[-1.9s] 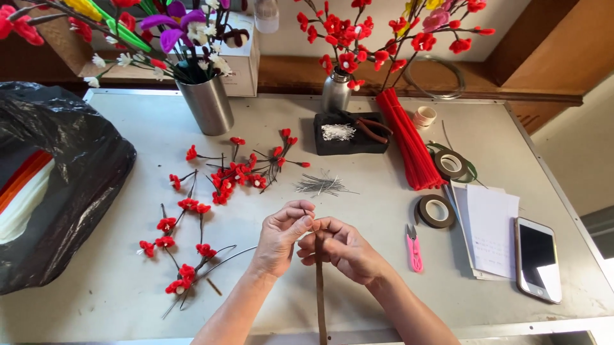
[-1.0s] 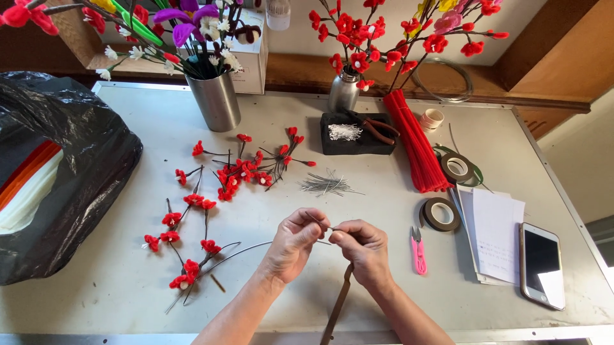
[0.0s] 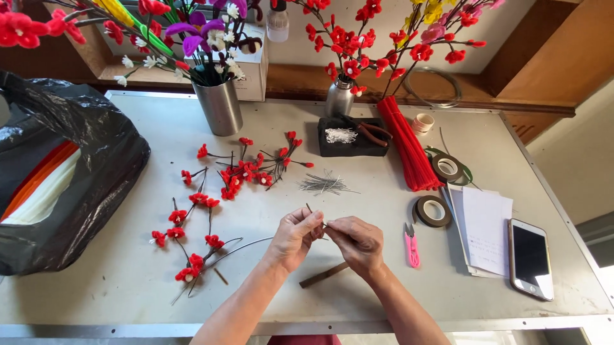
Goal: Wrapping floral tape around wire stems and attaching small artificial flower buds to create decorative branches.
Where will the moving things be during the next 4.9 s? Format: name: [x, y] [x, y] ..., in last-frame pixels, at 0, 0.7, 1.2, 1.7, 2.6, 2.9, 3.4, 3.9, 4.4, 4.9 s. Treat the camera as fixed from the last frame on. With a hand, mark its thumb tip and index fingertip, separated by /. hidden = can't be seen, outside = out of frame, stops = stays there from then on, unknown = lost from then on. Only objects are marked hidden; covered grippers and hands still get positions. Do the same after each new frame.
brown floral tape strip: [336, 269] [330, 272] [325, 220] [346, 285] [346, 283] [342, 268] [344, 258] [349, 251] [347, 247] [351, 241]
short dark wire stem: [311, 211] [308, 208] [295, 194] [333, 226] [351, 216] [358, 200] [353, 198] [361, 197] [354, 200] [355, 197]
long thin silver wire: [264, 240] [264, 240] [264, 240] [264, 240] [260, 241] [330, 200] [336, 200] [339, 191] [344, 200] [283, 241]
left hand: [324, 215]/[317, 223] [315, 215]/[308, 227] [303, 204]/[301, 214] [333, 238]/[328, 243] [308, 236]/[304, 236] [319, 205]/[324, 203] [325, 209]/[337, 203] [324, 201]/[333, 196] [337, 208]/[345, 199] [338, 203]/[344, 197]
right hand: [326, 229]/[326, 225] [322, 233]/[324, 227] [337, 228]/[336, 219] [341, 233]/[336, 227] [349, 214]/[347, 213] [357, 202]/[357, 199] [357, 199]/[359, 198] [366, 197]/[367, 195] stops

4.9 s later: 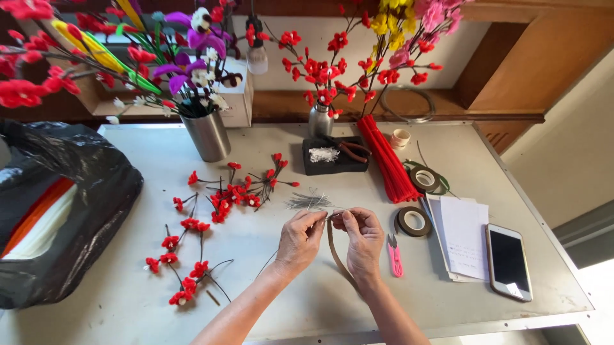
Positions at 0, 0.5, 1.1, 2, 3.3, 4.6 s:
brown floral tape strip: [336, 257] [324, 255] [317, 226] [316, 215] [316, 221] [320, 211]
short dark wire stem: [337, 214] [335, 194] [329, 172] [335, 169] stops
long thin silver wire: [269, 261] [270, 244] [273, 212] hidden hidden [282, 242]
left hand: [321, 221]/[327, 214] [321, 201]/[326, 194] [317, 181]/[317, 171] [322, 184]/[324, 170] [327, 181]/[329, 170] [321, 180]/[324, 180]
right hand: [346, 212]/[348, 211] [346, 192]/[349, 191] [342, 170]/[344, 170] [348, 165]/[350, 166] [348, 171]/[350, 172] [327, 191]/[337, 168]

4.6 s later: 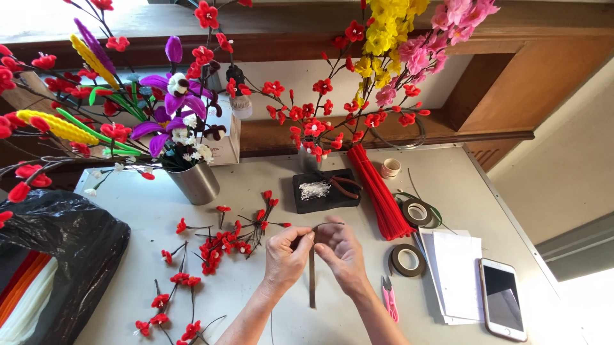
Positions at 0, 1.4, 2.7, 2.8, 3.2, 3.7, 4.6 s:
brown floral tape strip: [312, 268] [361, 297] [347, 279] [347, 276] [328, 283] [349, 293] [335, 286]
short dark wire stem: [329, 223] [324, 241] [319, 226] [324, 225] [314, 227] [369, 309] [330, 221]
long thin silver wire: [272, 321] [263, 298] [277, 329] [280, 328] [275, 336] outside hidden
left hand: [311, 235]/[315, 233] [312, 253]/[317, 245] [307, 247]/[310, 242] [313, 246]/[316, 242] [294, 243]/[300, 244] [339, 313]/[344, 318] [304, 239]/[313, 237]
right hand: [318, 247]/[327, 220] [337, 248]/[328, 246] [371, 286]/[374, 257] [334, 269]/[343, 238] [332, 295]/[332, 306] [351, 251]/[339, 268] [346, 338]/[343, 335]

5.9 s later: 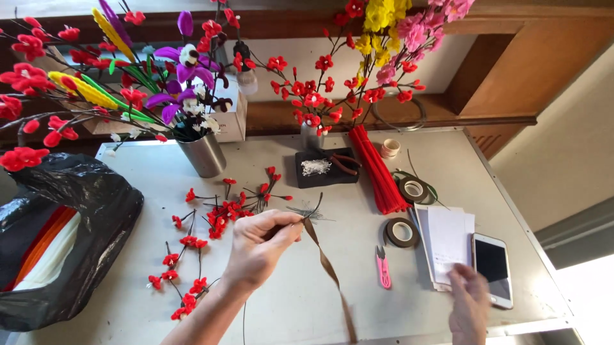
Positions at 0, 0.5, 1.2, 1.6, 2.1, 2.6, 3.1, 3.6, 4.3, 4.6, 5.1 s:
brown floral tape strip: [333, 276] [326, 229] [331, 254] [371, 284] [344, 260] [331, 242] [327, 273] [348, 278] [334, 227] [323, 240] [334, 248]
short dark wire stem: [318, 204] [329, 194] [356, 230] [381, 288] [332, 216] [328, 204] [346, 223] [389, 303] [343, 199] [327, 195] [364, 278]
long thin silver wire: [245, 309] [264, 315] [263, 262] [279, 278] [269, 301] [259, 323] [262, 264] [283, 275] [256, 322] [250, 255] [262, 263]
left hand: [303, 229]/[307, 223] [312, 211]/[316, 211] [325, 234]/[330, 240] [350, 285]/[358, 282] [315, 234]/[318, 230] [311, 224]/[315, 225] [321, 232]/[321, 238] [352, 297]/[356, 292] [323, 217]/[327, 216] [305, 211]/[308, 210] [331, 276]/[335, 271]
right hand: [444, 267]/[442, 262] [327, 244]/[323, 237] [332, 275]/[328, 274] [328, 250]/[321, 260] [369, 270]/[363, 261] [340, 259]/[334, 254] [327, 317]/[327, 311] [334, 248]/[328, 258] [336, 239]/[330, 239] [330, 275]/[325, 269] [325, 214]/[318, 222]

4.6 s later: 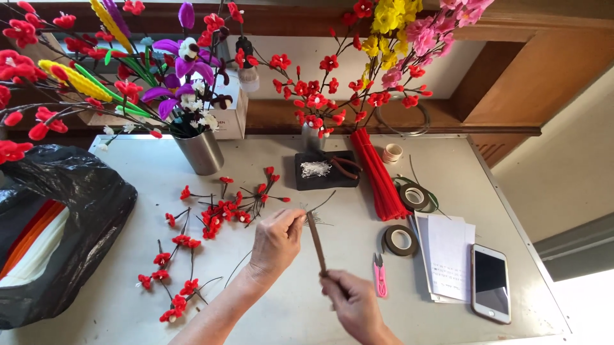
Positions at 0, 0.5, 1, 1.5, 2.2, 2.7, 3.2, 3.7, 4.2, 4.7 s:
brown floral tape strip: [319, 247] [329, 257] [329, 242] [318, 246] [331, 267] [312, 263] [329, 262] [315, 253] [327, 238] [325, 250]
short dark wire stem: [324, 201] [359, 291] [328, 214] [326, 200] [374, 298] [347, 219] [340, 242] [338, 224] [335, 209] [337, 226]
long thin silver wire: [242, 261] [253, 271] [243, 260] [235, 251] [258, 269] [252, 268] [247, 267] [245, 272] [247, 263] [250, 253]
left hand: [301, 217]/[304, 216] [324, 288]/[329, 283] [303, 229]/[307, 232] [301, 213]/[304, 215] [334, 289]/[338, 292] [319, 229]/[322, 235] [328, 242]/[330, 248] [314, 231]/[319, 231] [309, 220]/[314, 217] [308, 232]/[318, 231]
right hand: [324, 284]/[320, 277] [321, 221]/[314, 229] [352, 228]/[354, 214] [323, 276]/[312, 273] [315, 248]/[319, 259] [355, 245]/[358, 242] [350, 238]/[347, 236] [383, 224]/[379, 214] [326, 248]/[319, 244] [324, 274]/[324, 265]

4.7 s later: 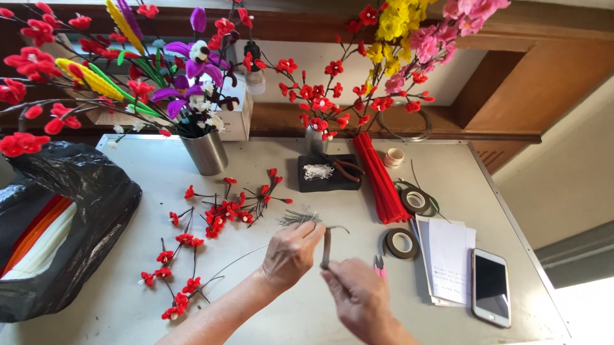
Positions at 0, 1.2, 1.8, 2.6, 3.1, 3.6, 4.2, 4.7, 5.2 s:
brown floral tape strip: [326, 251] [326, 245] [335, 264] [275, 309] [274, 296] [284, 302] [287, 302] [287, 300] [285, 296]
short dark wire stem: [339, 227] [348, 222] [352, 287] [295, 280] [280, 265] [287, 251] [292, 267] [290, 263] [299, 248]
long thin silver wire: [252, 252] [240, 331] [261, 278] hidden hidden outside outside [229, 340] [228, 337]
small red bud on stem: [287, 200] [287, 200] [287, 200] [287, 200] [289, 202] [272, 261] [282, 263] [281, 261] [288, 239]
left hand: [310, 233]/[320, 232] [317, 230]/[325, 227] [325, 287]/[329, 289] [265, 286]/[274, 286] [259, 275]/[265, 275] [269, 263]/[275, 260] [283, 273]/[287, 272] [276, 269]/[288, 271] [275, 261]/[280, 263]
right hand: [325, 274]/[325, 266] [318, 261]/[313, 242] [333, 238]/[338, 257] [296, 214]/[294, 213] [304, 207]/[304, 208] [294, 255]/[290, 261] [297, 250]/[296, 258] [303, 246]/[298, 257] [330, 266]/[330, 257]

